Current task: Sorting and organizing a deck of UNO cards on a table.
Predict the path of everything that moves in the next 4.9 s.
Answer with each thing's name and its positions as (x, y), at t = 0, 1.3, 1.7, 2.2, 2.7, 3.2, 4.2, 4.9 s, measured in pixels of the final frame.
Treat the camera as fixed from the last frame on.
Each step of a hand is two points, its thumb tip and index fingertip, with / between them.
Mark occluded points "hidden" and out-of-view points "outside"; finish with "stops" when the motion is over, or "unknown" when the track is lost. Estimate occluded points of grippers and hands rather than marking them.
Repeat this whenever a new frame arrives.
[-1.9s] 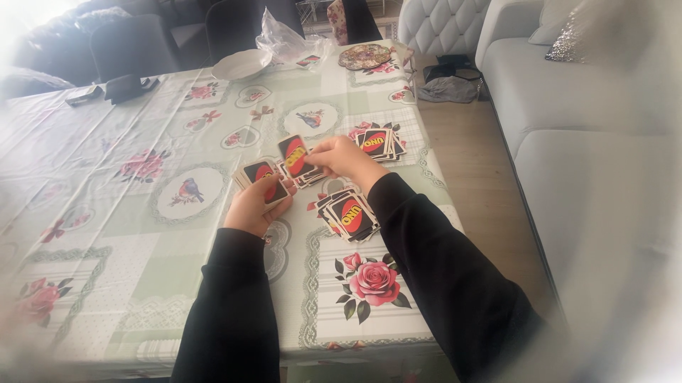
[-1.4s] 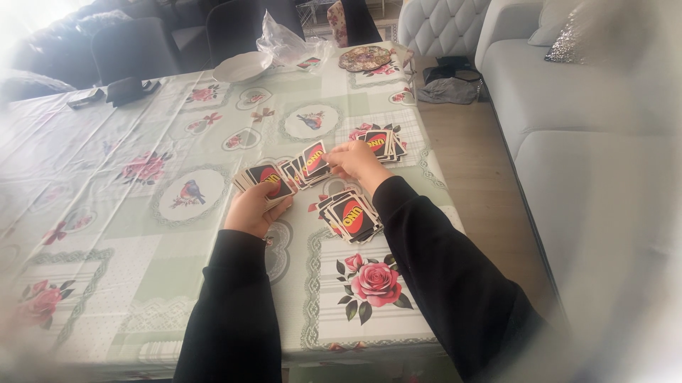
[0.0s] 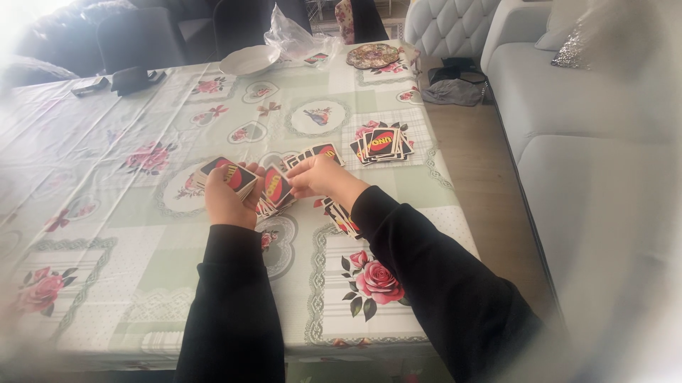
deck of UNO cards: (227, 179) (271, 178) (268, 180) (277, 178) (266, 175) (268, 179) (276, 180) (263, 174)
UNO card: (232, 178) (319, 170) (352, 213) stops
UNO card: hidden (275, 175) (272, 177) (291, 177) (304, 153) (387, 138) hidden (388, 141)
UNO card: hidden hidden hidden hidden (270, 173) (272, 177) (280, 178) (295, 154)
left hand: (224, 168)/(240, 165) (282, 171)/(291, 173) (267, 170)/(283, 168) (285, 177)/(289, 175) (284, 171)/(290, 169) (276, 167)/(285, 167) (276, 174)/(288, 167) (278, 164)/(283, 161)
right hand: (292, 180)/(289, 176) (323, 153)/(316, 143) (354, 205)/(347, 194) (348, 198)/(347, 186) (314, 151)/(310, 151) (394, 133)/(397, 138) (355, 135)/(360, 145) (305, 165)/(299, 164)

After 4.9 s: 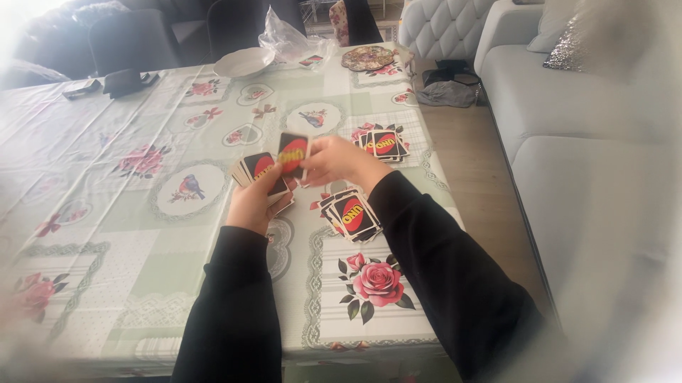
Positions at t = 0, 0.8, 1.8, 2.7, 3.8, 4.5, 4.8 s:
deck of UNO cards: (260, 176) (263, 178) (243, 172) (220, 177) (262, 175) stops
UNO card: (292, 155) (316, 164) hidden (306, 157) stops
UNO card: hidden (268, 176) (265, 168) (274, 191) hidden hidden hidden
UNO card: hidden hidden hidden (224, 175) (294, 171) (314, 170) (331, 195)
left hand: (275, 166)/(280, 163) (261, 161)/(276, 166) (268, 172)/(267, 166) (218, 167)/(231, 162) (283, 170)/(285, 165) (273, 170)/(280, 166) (274, 166)/(281, 163)
right hand: (302, 167)/(296, 165) (328, 155)/(337, 157) (278, 172)/(283, 173) (288, 195)/(285, 188) (297, 161)/(296, 145) (326, 160)/(308, 148) (339, 176)/(327, 172)

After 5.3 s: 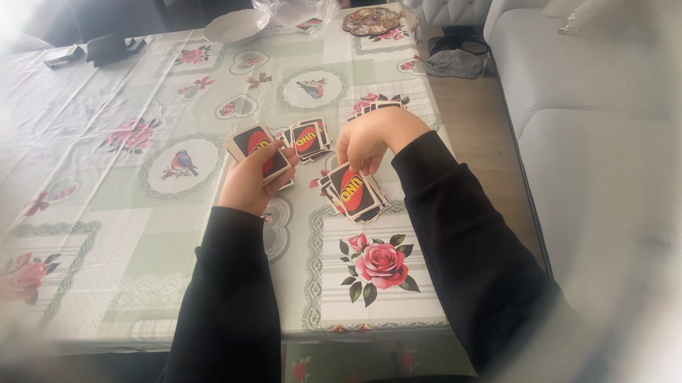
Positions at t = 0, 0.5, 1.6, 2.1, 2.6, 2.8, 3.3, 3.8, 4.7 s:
deck of UNO cards: (259, 154) (261, 153) (267, 150) (268, 150) (270, 151) (255, 149) (245, 150) (263, 145) (246, 144)
UNO card: (262, 153) (266, 152) (290, 149) (325, 104) (391, 102) (388, 103) (368, 95) (381, 100) (381, 100)
UNO card: hidden hidden hidden (271, 149) (273, 149) (258, 149) (247, 150) (273, 150) (313, 118)
left hand: (271, 143)/(279, 143) (273, 143)/(282, 142) (288, 150)/(291, 141) (284, 142)/(288, 138) (281, 142)/(289, 140) (267, 139)/(272, 136) (241, 136)/(261, 134) (270, 134)/(277, 128) (248, 144)/(250, 141)
right hand: (356, 170)/(348, 168) (362, 173)/(348, 169) (292, 135)/(302, 116) (333, 90)/(332, 89) (399, 86)/(405, 87) (396, 93)/(404, 84) (378, 94)/(381, 93) (282, 127)/(291, 96) (324, 117)/(326, 102)

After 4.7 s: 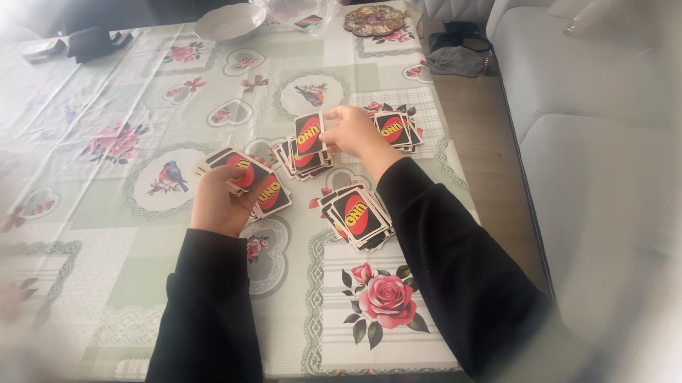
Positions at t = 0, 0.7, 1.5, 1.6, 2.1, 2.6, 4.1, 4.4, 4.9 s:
deck of UNO cards: (234, 170) (237, 174) (258, 168) (260, 169) (254, 172) (229, 171) (193, 174) (195, 172) (207, 171)
UNO card: (309, 134) (308, 152) stops
UNO card: (240, 169) (243, 172) (290, 178) (295, 176) (358, 212) (361, 212) hidden hidden hidden
UNO card: hidden hidden hidden hidden (259, 171) (233, 170) (259, 159) (263, 180) (265, 190)
left hand: (237, 170)/(239, 166) (236, 168)/(245, 162) (285, 177)/(288, 171) (285, 176)/(289, 169) (271, 164)/(280, 163) (226, 165)/(241, 157) (184, 149)/(208, 159) (156, 158)/(206, 152) (187, 162)/(214, 154)
right hand: (322, 135)/(323, 116) (325, 145)/(320, 140) (293, 166)/(284, 158) (298, 163)/(290, 157) (353, 197)/(348, 196) (357, 202)/(343, 195) (271, 167)/(269, 160) (275, 183)/(275, 177) (277, 197)/(286, 191)

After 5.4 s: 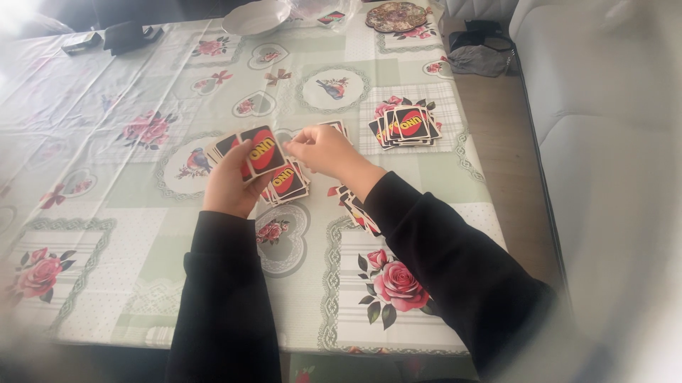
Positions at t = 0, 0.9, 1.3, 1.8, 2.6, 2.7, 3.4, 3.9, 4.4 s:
deck of UNO cards: (237, 154) (257, 159) (265, 157) (268, 158) (263, 163) (265, 163) (264, 156) (260, 156) (223, 161)
UNO card: (262, 150) (422, 92) (411, 122) stops
UNO card: hidden (261, 158) (269, 157) (279, 156) (324, 120) (331, 122) (329, 140) hidden hidden
UNO card: hidden hidden hidden hidden (266, 163) (268, 162) (275, 154) (281, 150) (288, 152)
left hand: (245, 142)/(255, 139) (261, 155)/(275, 147) (270, 151)/(275, 148) (280, 155)/(280, 144) (268, 157)/(277, 149) (272, 156)/(281, 150) (276, 151)/(279, 146) (282, 152)/(286, 149) (198, 142)/(221, 141)
right hand: (285, 146)/(293, 151) (432, 93)/(434, 87) (417, 123)/(421, 118) (346, 118)/(349, 112) (333, 128)/(334, 123) (342, 130)/(343, 126) (337, 132)/(347, 133) (299, 158)/(298, 154) (305, 155)/(304, 150)

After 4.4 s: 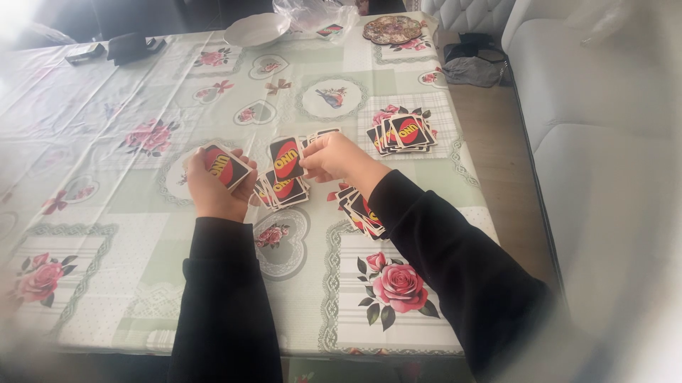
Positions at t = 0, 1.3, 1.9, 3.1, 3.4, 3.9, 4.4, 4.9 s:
deck of UNO cards: (223, 168) (267, 170) (269, 169) (268, 171) (279, 172) (269, 176) (274, 167) (258, 163)
UNO card: (286, 159) hidden hidden hidden hidden hidden hidden (290, 195)
UNO card: (225, 167) (313, 170) (371, 205) stops
UNO card: hidden hidden (275, 168) (346, 122) (388, 110) (405, 131) stops
UNO card: hidden hidden hidden hidden (281, 172) (272, 175) (279, 166) (288, 152)
left hand: (199, 150)/(221, 148) (274, 154)/(282, 155) (266, 161)/(280, 157) (272, 161)/(284, 157) (284, 163)/(298, 165) (274, 166)/(286, 169) (271, 165)/(288, 152) (273, 152)/(277, 147)
right hand: (303, 161)/(302, 157) (317, 152)/(311, 139) (371, 191)/(365, 183) (358, 124)/(352, 121) (397, 110)/(395, 108) (417, 133)/(418, 130) (327, 120)/(345, 118) (302, 153)/(305, 145)

